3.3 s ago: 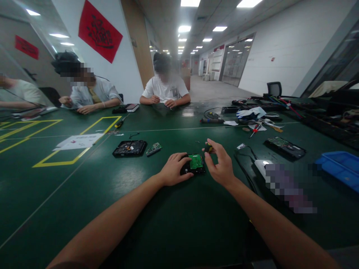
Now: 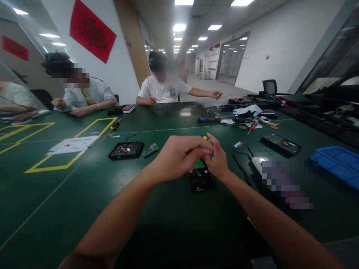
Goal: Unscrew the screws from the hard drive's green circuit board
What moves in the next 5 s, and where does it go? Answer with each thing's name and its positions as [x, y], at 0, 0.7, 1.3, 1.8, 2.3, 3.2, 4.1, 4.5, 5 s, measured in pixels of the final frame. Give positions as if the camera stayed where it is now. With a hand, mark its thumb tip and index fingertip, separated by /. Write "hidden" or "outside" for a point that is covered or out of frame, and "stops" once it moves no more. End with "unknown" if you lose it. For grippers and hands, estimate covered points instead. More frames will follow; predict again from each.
hard drive with green circuit board: [200, 176] [200, 176] [199, 172] [197, 169] stops
black and yellow screwdriver: [205, 142] [203, 146] [199, 146] [195, 145] [190, 140] stops
left hand: [208, 149]/[212, 154] [205, 139]/[204, 139] [205, 139]/[205, 138] [199, 137]/[199, 137] [190, 134]/[194, 130] [191, 135]/[198, 131] [193, 139]/[196, 130] [196, 141]/[193, 133] [192, 138]/[196, 127]
right hand: [203, 149]/[208, 133] [205, 147]/[208, 142] [182, 186]/[185, 168] [188, 182]/[185, 169] stops

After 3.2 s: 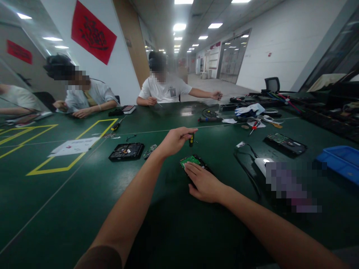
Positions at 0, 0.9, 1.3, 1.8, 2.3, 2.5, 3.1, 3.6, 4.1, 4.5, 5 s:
hard drive with green circuit board: [197, 170] [197, 169] [196, 169] [197, 169] [197, 169] [197, 169] [196, 165] [195, 162] [195, 162] [198, 161] [197, 160]
left hand: [192, 136]/[199, 131] [194, 140]/[197, 130] [197, 142]/[193, 134] [193, 139]/[196, 128] [197, 141]/[197, 134] [196, 139]/[198, 133] [195, 139]/[199, 132] [195, 136]/[199, 129] [197, 136]/[200, 129] [198, 136]/[201, 128] [200, 138]/[205, 132]

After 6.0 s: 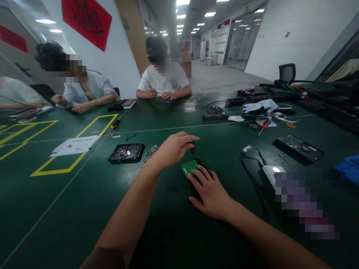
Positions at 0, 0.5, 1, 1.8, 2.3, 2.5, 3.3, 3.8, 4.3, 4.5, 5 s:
left hand: [192, 143]/[199, 138] [191, 145]/[196, 137] [189, 145]/[199, 137] [196, 143]/[199, 141] [198, 146]/[204, 141] [195, 145]/[207, 140] [191, 142]/[202, 139] [197, 145]/[201, 139] [197, 143]/[200, 139] [196, 143]/[202, 135] [191, 141]/[198, 132]

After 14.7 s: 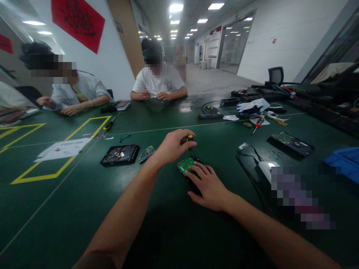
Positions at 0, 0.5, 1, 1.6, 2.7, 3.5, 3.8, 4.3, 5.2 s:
left hand: [195, 143]/[196, 135] [192, 143]/[198, 134] [188, 140]/[198, 132] [192, 140]/[197, 133] [194, 139]/[196, 135] [195, 137]/[194, 136] [189, 133]/[195, 135] stops

